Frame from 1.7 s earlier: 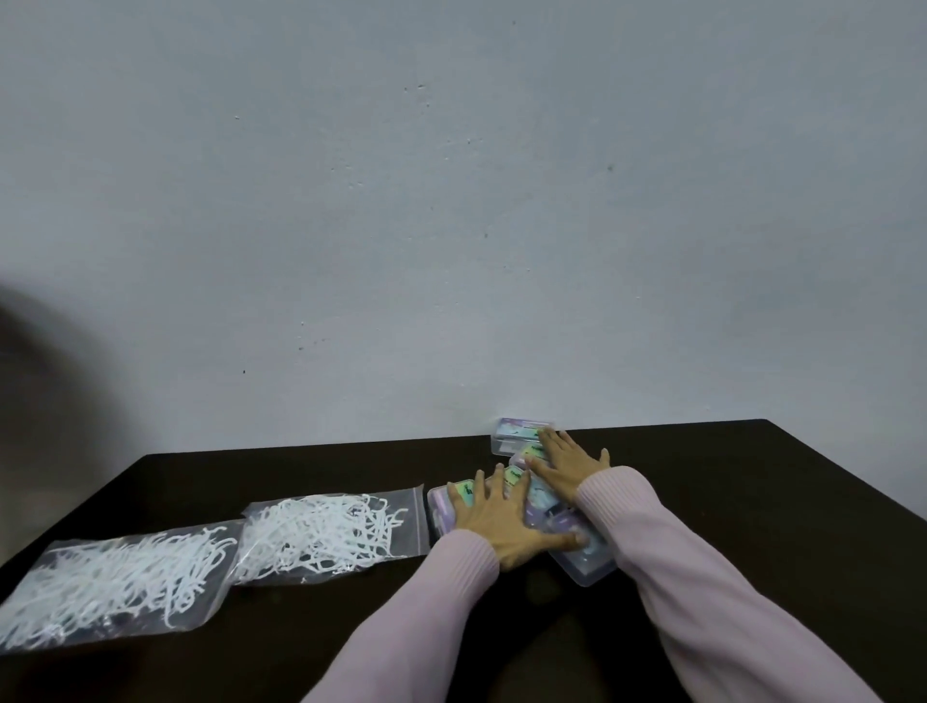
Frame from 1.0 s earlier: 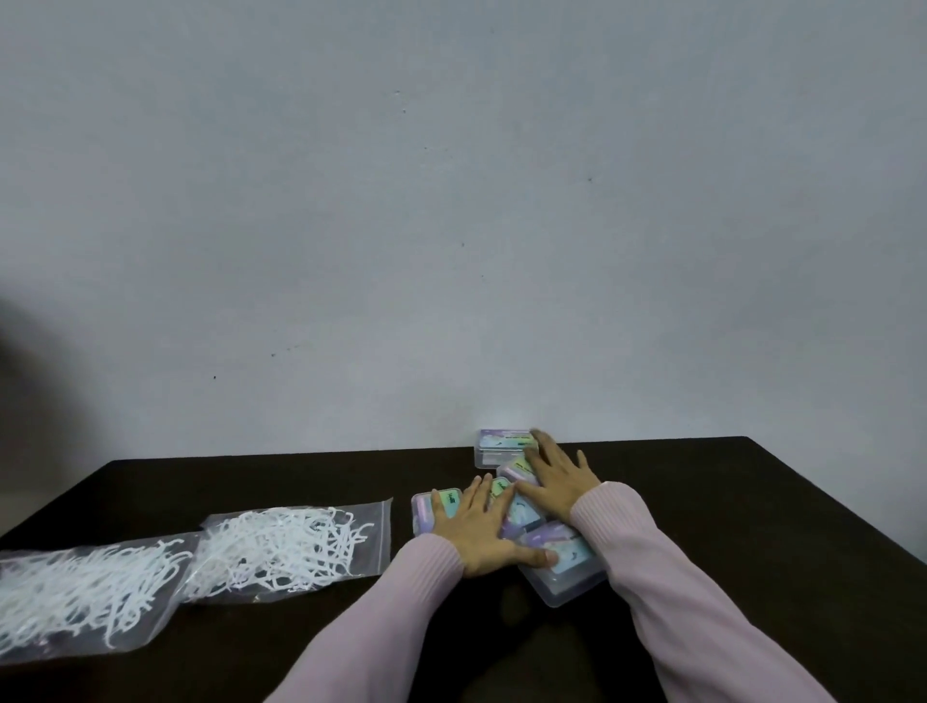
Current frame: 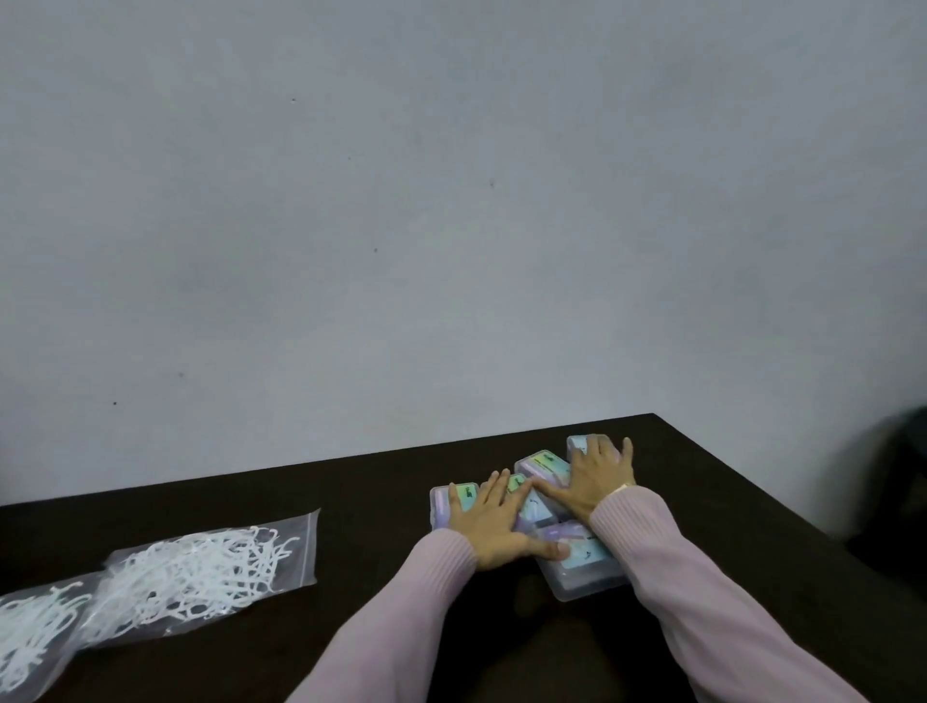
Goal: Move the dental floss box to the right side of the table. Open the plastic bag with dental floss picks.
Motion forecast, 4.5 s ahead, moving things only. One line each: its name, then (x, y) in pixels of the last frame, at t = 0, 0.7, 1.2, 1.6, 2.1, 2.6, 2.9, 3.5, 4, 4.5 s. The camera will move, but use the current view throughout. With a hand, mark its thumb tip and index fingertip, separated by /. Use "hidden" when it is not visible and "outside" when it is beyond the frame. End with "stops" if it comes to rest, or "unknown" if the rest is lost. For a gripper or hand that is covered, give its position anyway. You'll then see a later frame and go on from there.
clear floss box with pastel label: (456, 509) (557, 498) (588, 497) (615, 517) (600, 503) stops
clear floss box with pastel label: (526, 503) (619, 494) (657, 494) stops
clear floss box with pastel label: (545, 471) (656, 483) (692, 483) (700, 484) (710, 486) stops
clear floss box with pastel label: (591, 452) (708, 474) (744, 481) stops
clear floss box with pastel label: (579, 560) (694, 560) (735, 559) stops
clear bag of floss picks: (29, 638) (29, 638) (29, 638) (29, 638) (29, 638) (29, 638) outside outside outside (174, 555)
clear bag of floss picks: (200, 578) (200, 578) (200, 578) (200, 578) (200, 578) (200, 578) (242, 557) (227, 520) (191, 530) (142, 527)
left hand: (561, 545)/(528, 471) (678, 529)/(631, 464) (716, 515)/(662, 458) (638, 490)/(632, 458) (444, 534)/(449, 488) (169, 593)/(198, 555) (75, 602)/(87, 567) (6, 616)/(3, 634) outside (134, 512)/(139, 524)
right hand: (530, 474)/(572, 440) (650, 494)/(659, 452) (695, 475)/(702, 458) (645, 470)/(644, 458) (459, 534)/(452, 500) (265, 591)/(265, 545) (196, 612)/(172, 561) (151, 567)/(173, 514) (117, 574)/(111, 561) (155, 514)/(144, 560)

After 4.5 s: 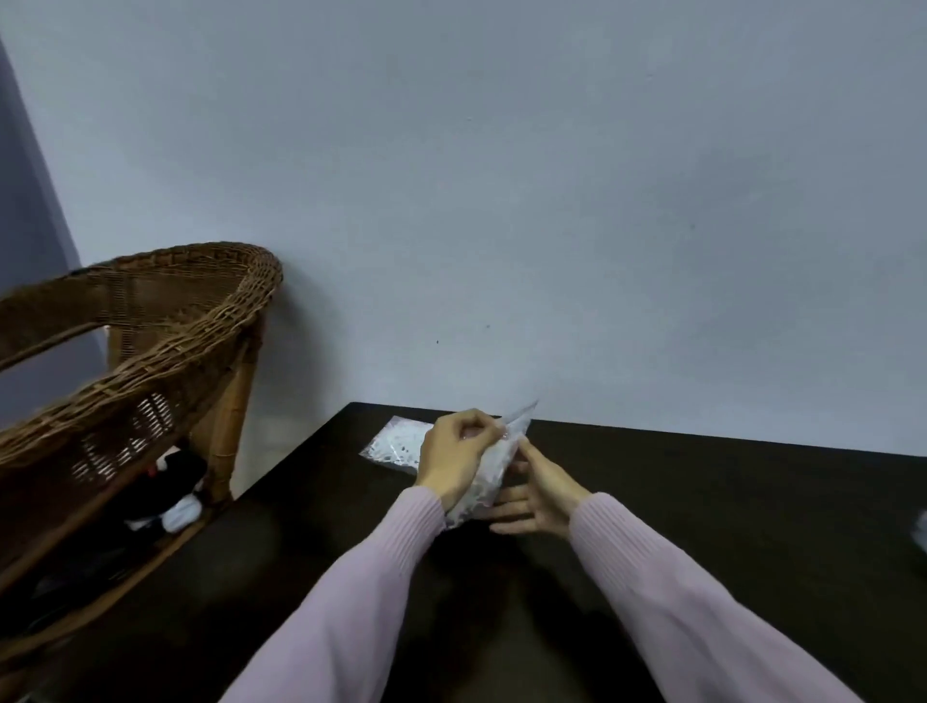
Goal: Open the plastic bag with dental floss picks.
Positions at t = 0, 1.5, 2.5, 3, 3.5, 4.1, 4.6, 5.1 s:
clear bag of floss picks: (485, 470) (651, 506) (658, 507) stops
left hand: (502, 426)/(506, 437) (738, 547)/(734, 526) (733, 553)/(730, 547) (734, 540)/(727, 537) (721, 530)/(730, 540) (720, 534)/(724, 539) (731, 529)/(707, 556) (721, 515)/(704, 551)
right hand: (511, 432)/(487, 465) (729, 522)/(725, 558) (726, 521)/(728, 564) (730, 523)/(723, 558) (724, 519)/(720, 558) (729, 539)/(727, 565) (721, 540)/(733, 573) (727, 541)/(767, 580)

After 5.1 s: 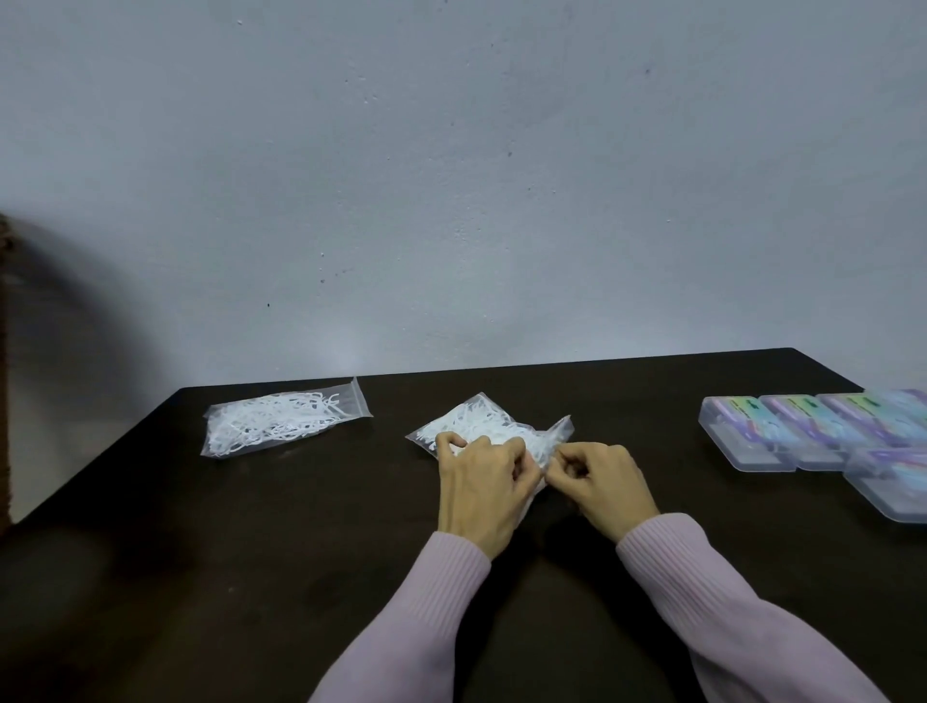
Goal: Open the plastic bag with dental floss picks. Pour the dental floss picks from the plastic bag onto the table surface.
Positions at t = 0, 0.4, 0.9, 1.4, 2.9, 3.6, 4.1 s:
clear bag of floss picks: (487, 441) (487, 442) (515, 446) (555, 472) (514, 455) (510, 442) (503, 440)
left hand: (530, 437)/(519, 473) (500, 423)/(499, 457) (536, 420)/(527, 454) (572, 538)/(544, 404) (527, 482)/(497, 411) (521, 474)/(491, 392) (504, 459)/(483, 385)
right hand: (543, 459)/(570, 487) (551, 457)/(566, 479) (592, 434)/(579, 439) (581, 441)/(566, 455) (555, 472)/(552, 415) (546, 460)/(554, 420) (552, 455)/(549, 422)

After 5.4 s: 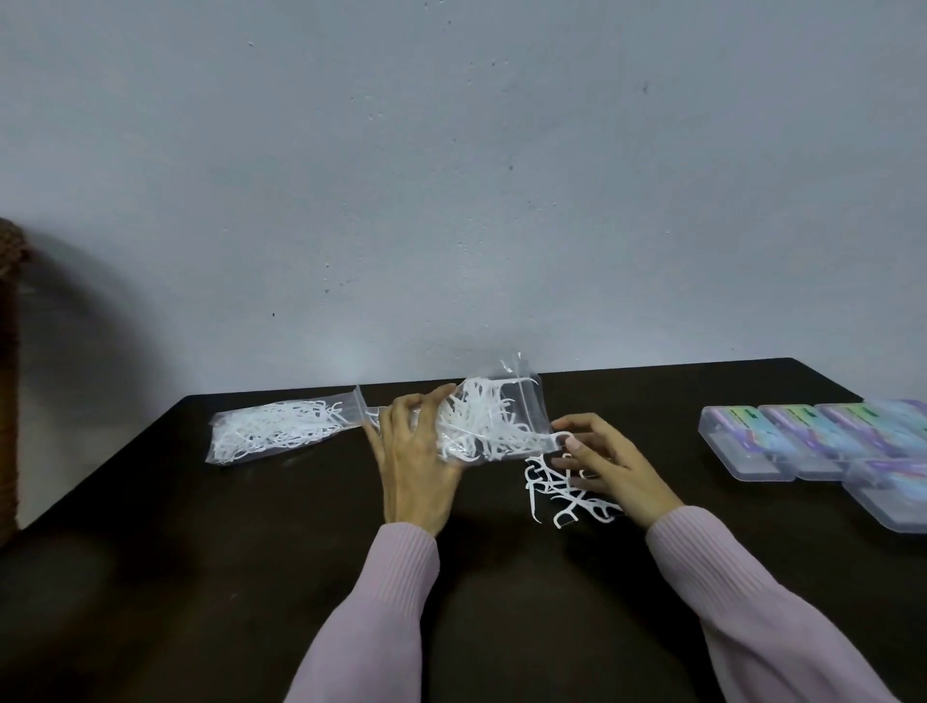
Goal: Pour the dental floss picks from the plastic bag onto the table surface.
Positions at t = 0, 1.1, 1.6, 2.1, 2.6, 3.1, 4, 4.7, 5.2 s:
clear bag of floss picks: (471, 422) (504, 438) (466, 426) (446, 414) (482, 427) (516, 442) (454, 407) (484, 419) (503, 440)
bunch of white floss picks: (568, 491) (580, 502) (577, 477) (576, 486) (578, 509) (578, 509) (582, 494) (590, 507) (590, 507)
left hand: (470, 448)/(447, 380) (495, 479)/(488, 399) (446, 454)/(441, 381) (436, 444)/(409, 380) (480, 463)/(458, 383) (510, 468)/(495, 393) (452, 441)/(409, 381) (495, 439)/(444, 388) (529, 473)/(480, 393)
right hand: (564, 434)/(550, 425) (562, 454)/(564, 442) (579, 460)/(573, 452) (581, 470)/(579, 463) (551, 439)/(548, 430) (538, 482)/(545, 464) (573, 473)/(566, 445) (596, 433)/(570, 429) (562, 462)/(543, 439)

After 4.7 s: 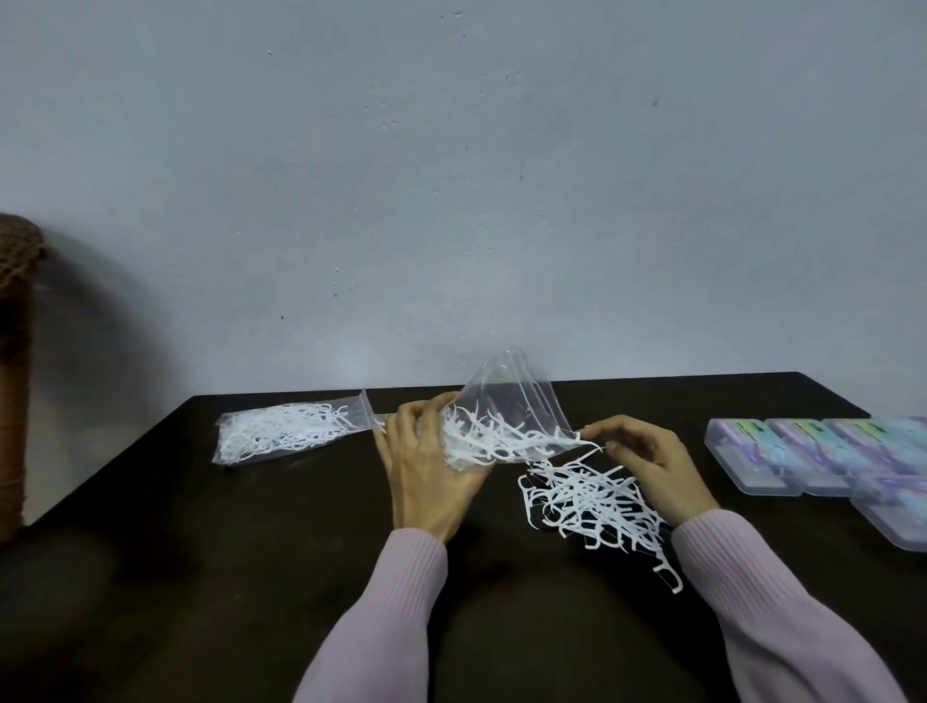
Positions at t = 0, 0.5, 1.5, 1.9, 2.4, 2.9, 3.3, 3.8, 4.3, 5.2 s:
clear bag of floss picks: (491, 426) (510, 447) (525, 459) (498, 447) (448, 429) (494, 433) (516, 440) (511, 440) (526, 441) (520, 443)
left hand: (502, 447)/(451, 394) (536, 481)/(488, 400) (479, 491)/(524, 407) (449, 475)/(488, 389) (414, 471)/(435, 385) (474, 473)/(475, 389) (514, 494)/(486, 395) (495, 469)/(472, 399) (479, 471)/(476, 400) (502, 474)/(470, 401)
right hand: (603, 443)/(577, 438) (569, 471)/(550, 448) (555, 486)/(549, 477) (569, 458)/(563, 460) (581, 478)/(569, 454) (572, 453)/(557, 449) (593, 443)/(577, 430) (575, 460)/(567, 450) (564, 469)/(562, 435) (562, 456)/(558, 453)

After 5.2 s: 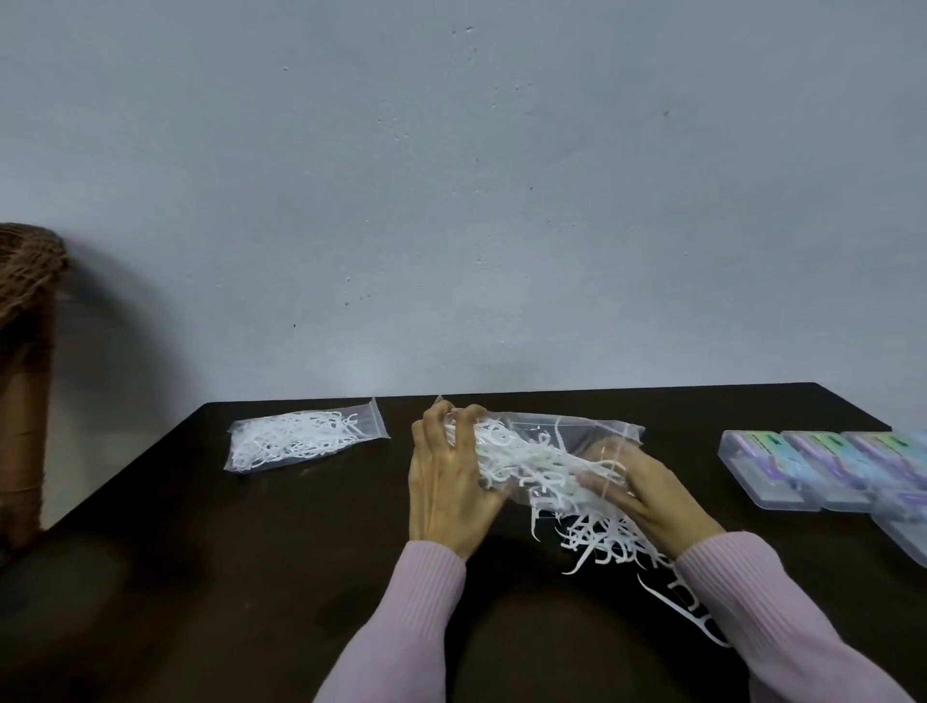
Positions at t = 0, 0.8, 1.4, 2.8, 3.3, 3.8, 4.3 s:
clear bag of floss picks: (530, 454) (467, 431) (453, 425) (515, 443) (556, 469) (566, 482) (559, 470)
bunch of white floss picks: (608, 533) (603, 510) (597, 518) (613, 534) stops
left hand: (511, 485)/(480, 411) (460, 452)/(408, 410) (447, 447)/(389, 413) (505, 467)/(454, 415) (533, 495)/(508, 419) (559, 502)/(541, 430) (530, 491)/(515, 420)
right hand: (573, 468)/(569, 464) (599, 461)/(608, 491) (593, 494)/(590, 477) (620, 443)/(632, 450) (585, 478)/(583, 435) (569, 505)/(570, 465) (594, 475)/(590, 462)

